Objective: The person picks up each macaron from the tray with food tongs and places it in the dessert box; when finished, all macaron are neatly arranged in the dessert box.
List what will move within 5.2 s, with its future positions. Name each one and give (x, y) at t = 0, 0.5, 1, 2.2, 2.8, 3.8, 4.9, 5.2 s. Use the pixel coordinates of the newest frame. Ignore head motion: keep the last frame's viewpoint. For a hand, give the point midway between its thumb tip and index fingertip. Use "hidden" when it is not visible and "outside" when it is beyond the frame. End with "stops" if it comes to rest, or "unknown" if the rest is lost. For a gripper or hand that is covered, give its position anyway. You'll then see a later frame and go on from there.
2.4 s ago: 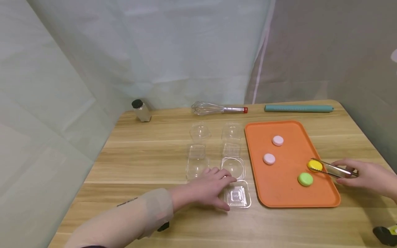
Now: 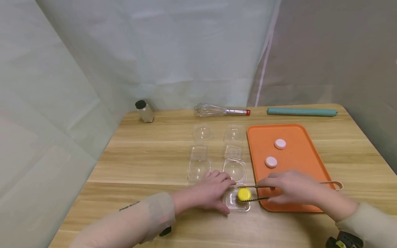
metal food tongs: (290, 189) (287, 192) (282, 193) (302, 185) (319, 181) (349, 180) (343, 180) (321, 173)
yellow macaron: (244, 194) (240, 197) (237, 196) stops
green macaron: (307, 183) (307, 183) (307, 183) (307, 183) (307, 183) (307, 183) (295, 175) (277, 171)
left hand: (226, 199) (226, 198) (225, 198) (215, 193) (193, 189) (189, 194) stops
right hand: (256, 195) (252, 198) (248, 199) (269, 188) (283, 183) (314, 182) (305, 181) (285, 176)

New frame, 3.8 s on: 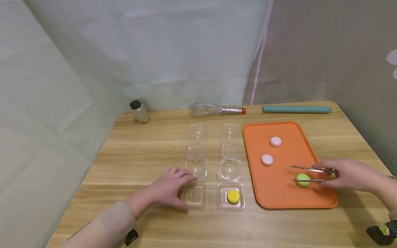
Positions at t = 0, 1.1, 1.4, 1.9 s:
metal food tongs: (343, 176) (337, 176) (316, 170) (282, 169)
green macaron: (303, 180) (290, 173) (273, 169) (242, 171)
right hand: (309, 179) (300, 178) (281, 173) (249, 174)

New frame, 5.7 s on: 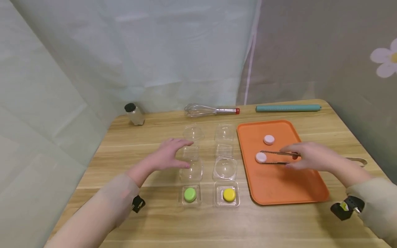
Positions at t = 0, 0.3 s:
left hand: (185, 155) (192, 143)

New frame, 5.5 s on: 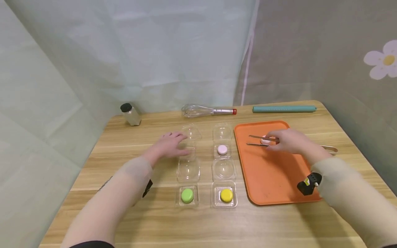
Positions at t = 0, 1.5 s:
metal food tongs: (290, 145) (308, 148)
left hand: (182, 144) (175, 150)
right hand: (260, 145) (275, 145)

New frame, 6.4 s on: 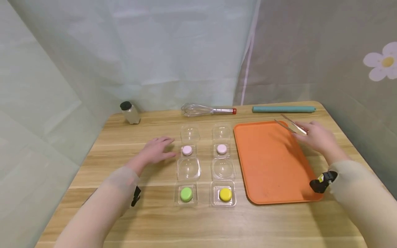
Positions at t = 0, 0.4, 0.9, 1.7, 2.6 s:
metal food tongs: hidden (319, 145) (324, 153) (324, 160) hidden

